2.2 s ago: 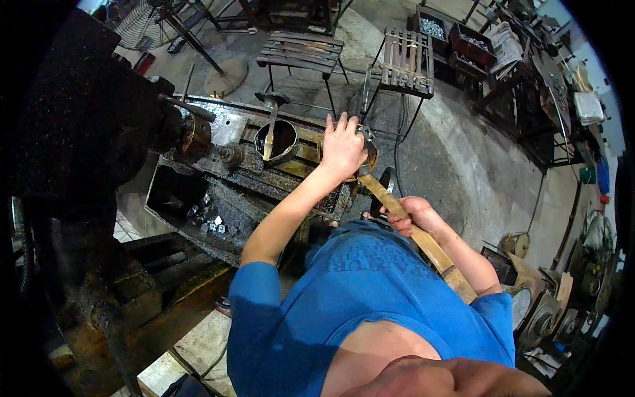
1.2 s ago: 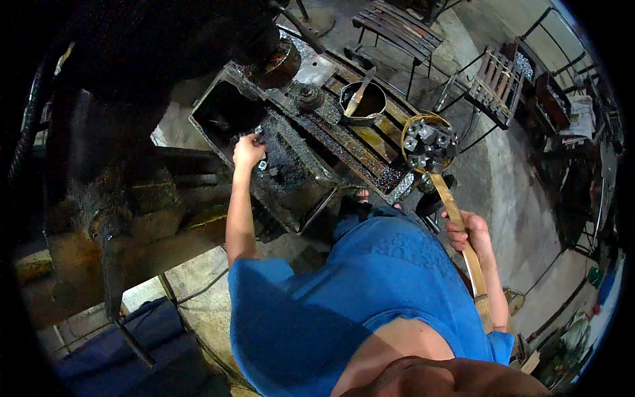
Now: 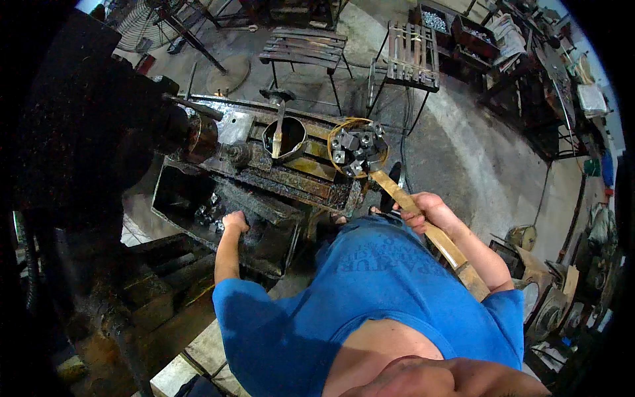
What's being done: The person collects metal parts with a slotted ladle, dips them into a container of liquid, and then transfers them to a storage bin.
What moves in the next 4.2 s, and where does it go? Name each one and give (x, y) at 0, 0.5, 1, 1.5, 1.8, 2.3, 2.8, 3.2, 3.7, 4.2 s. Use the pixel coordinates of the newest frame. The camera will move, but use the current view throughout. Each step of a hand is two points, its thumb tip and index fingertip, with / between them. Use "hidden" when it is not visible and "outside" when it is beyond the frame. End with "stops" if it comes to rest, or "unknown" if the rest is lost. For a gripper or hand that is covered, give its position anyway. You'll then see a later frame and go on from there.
wire ladle with bamboo handle: (380, 177) (380, 176) (377, 178) (380, 178) (378, 177) (381, 179) (385, 179) (383, 180) (387, 182) (507, 217)
handful of small metal blocks: (227, 221) (229, 218) (260, 214) (344, 164) (349, 157) (364, 149) hidden hidden hidden hidden
left hand: (243, 225)/(241, 219) (246, 222)/(239, 215) (278, 207)/(264, 199) (359, 179)/(353, 162) (364, 171)/(360, 153) (364, 169)/(372, 154) (369, 184)/(368, 172) (393, 181)/(408, 179) (409, 193)/(415, 180) (507, 234)/(512, 226)
right hand: (416, 206)/(397, 207) (415, 206)/(398, 207) (421, 203)/(402, 203) (420, 203)/(403, 203) (415, 203)/(396, 205) (415, 207)/(398, 204) (425, 210)/(406, 208) (426, 219)/(413, 220) (428, 243)/(414, 233) (505, 291)/(503, 272)

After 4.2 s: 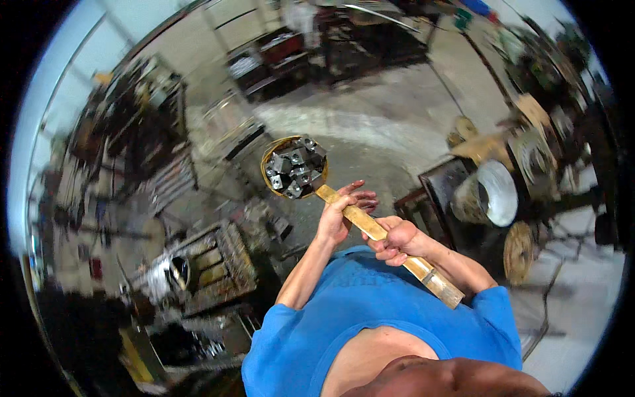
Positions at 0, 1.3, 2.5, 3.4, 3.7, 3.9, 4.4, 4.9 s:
wire ladle with bamboo handle: (326, 194) (449, 200) (427, 214) (423, 213) (424, 220) (433, 223) (421, 211) (431, 217)
galvanized metal bucket: (489, 195) (444, 202) (439, 206) stops
left hand: (354, 198)/(362, 183) (458, 159)/(457, 157) (465, 170)/(467, 169) (468, 181)/(471, 180) (465, 176)/(467, 175) stops
right hand: (389, 249)/(367, 237) (438, 222)/(435, 215) (423, 229)/(417, 222) (409, 224)/(410, 223) (415, 237)/(411, 235) (418, 239)/(418, 241) (413, 230)/(412, 227) (411, 227)/(411, 229)

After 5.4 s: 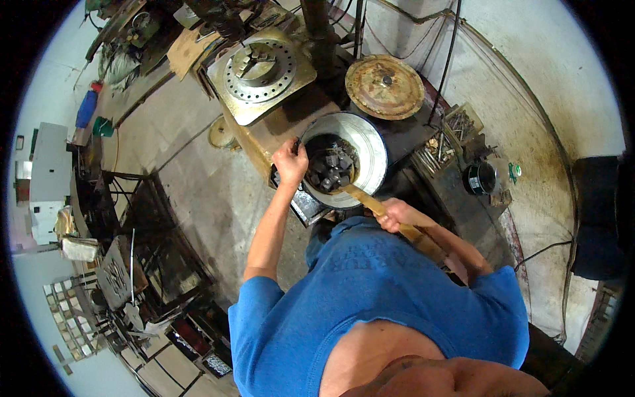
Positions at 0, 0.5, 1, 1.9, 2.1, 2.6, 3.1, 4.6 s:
wire ladle with bamboo handle: (354, 192) (368, 175) (361, 193) (352, 190) (357, 192) (367, 176) (363, 188) (370, 176)
right hand: (376, 212)/(376, 215) (393, 188)/(391, 194) (383, 201)/(380, 204) (374, 209)/(372, 210) (379, 207)/(376, 209) (389, 200)/(388, 200) stops

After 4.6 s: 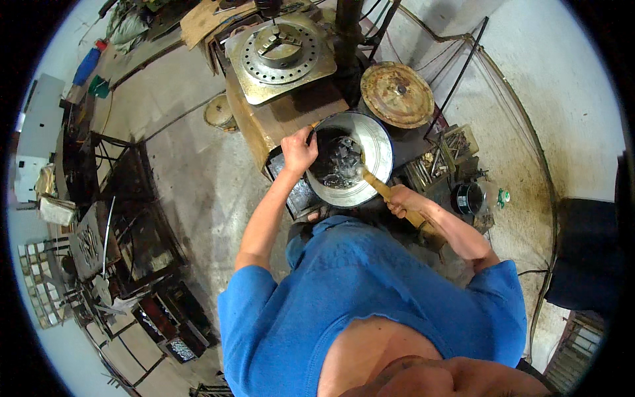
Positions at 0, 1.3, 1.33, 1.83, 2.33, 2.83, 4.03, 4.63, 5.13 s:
wire ladle with bamboo handle: (370, 178) (348, 185) (351, 186) (366, 174) (357, 181) (359, 176) (369, 187) (380, 187) (383, 186)
galvanized metal bucket: (347, 159) (340, 150) (342, 150) (345, 153) (341, 151) (335, 149) (324, 141) (303, 138) (303, 138)
left hand: (313, 135)/(311, 130) (300, 129)/(298, 123) (301, 128)/(299, 122) (310, 129)/(307, 127) (304, 127)/(302, 124) (298, 129)/(296, 125) (280, 126)/(278, 123) (269, 124)/(265, 123) (270, 123)/(266, 124)
right hand: (387, 202)/(387, 201) (365, 200)/(365, 204) (367, 201)/(367, 206) (389, 193)/(386, 193) (387, 184)/(376, 188) (382, 186)/(378, 188) (427, 244)/(405, 235) (416, 241)/(400, 236) (417, 241)/(399, 235)

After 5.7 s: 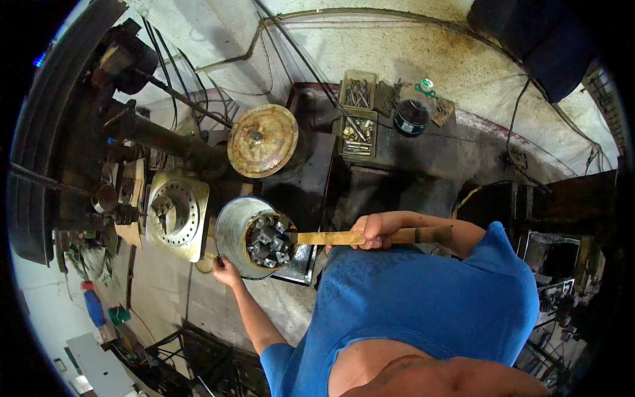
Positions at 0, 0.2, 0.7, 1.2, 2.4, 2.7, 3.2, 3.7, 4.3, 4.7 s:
right hand: (368, 241)/(359, 248) (371, 240)/(358, 248) (373, 240)/(358, 248) (372, 239)/(358, 249) (371, 238)/(359, 249) (371, 237)/(358, 248) (370, 238)/(357, 248) (369, 238)/(357, 247) (370, 229)/(357, 242) (373, 228)/(355, 237)

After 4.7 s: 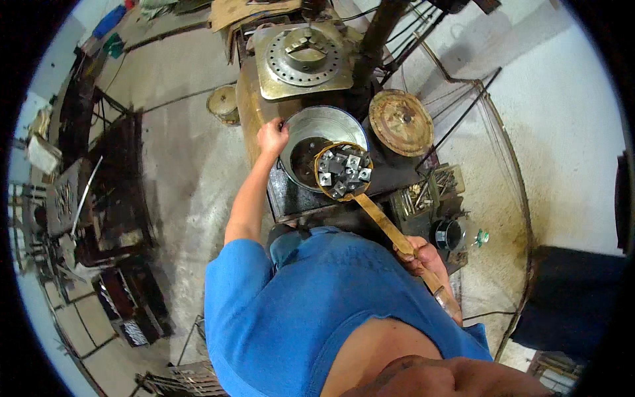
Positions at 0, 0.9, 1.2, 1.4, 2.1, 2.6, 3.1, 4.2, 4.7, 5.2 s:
wire ladle with bamboo handle: (363, 200) (357, 186) (356, 186) (358, 189) (370, 189) stops
left hand: (287, 126)/(283, 122) (346, 209)/(356, 207) (378, 178)/(395, 184) (384, 186)/(397, 184) (400, 187)/(415, 189) (403, 187)/(417, 191) (405, 186)/(416, 190) (403, 190)/(414, 197) (404, 187)/(414, 194) (403, 183)/(412, 187)
right hand: (421, 258)/(400, 247) (430, 243)/(404, 228) (423, 245)/(395, 233) (421, 245)/(395, 235) (437, 268)/(409, 248) (435, 277)/(410, 252) (438, 275)/(409, 251) (420, 275)/(396, 252) (426, 263)/(401, 246) (427, 247)/(405, 238)

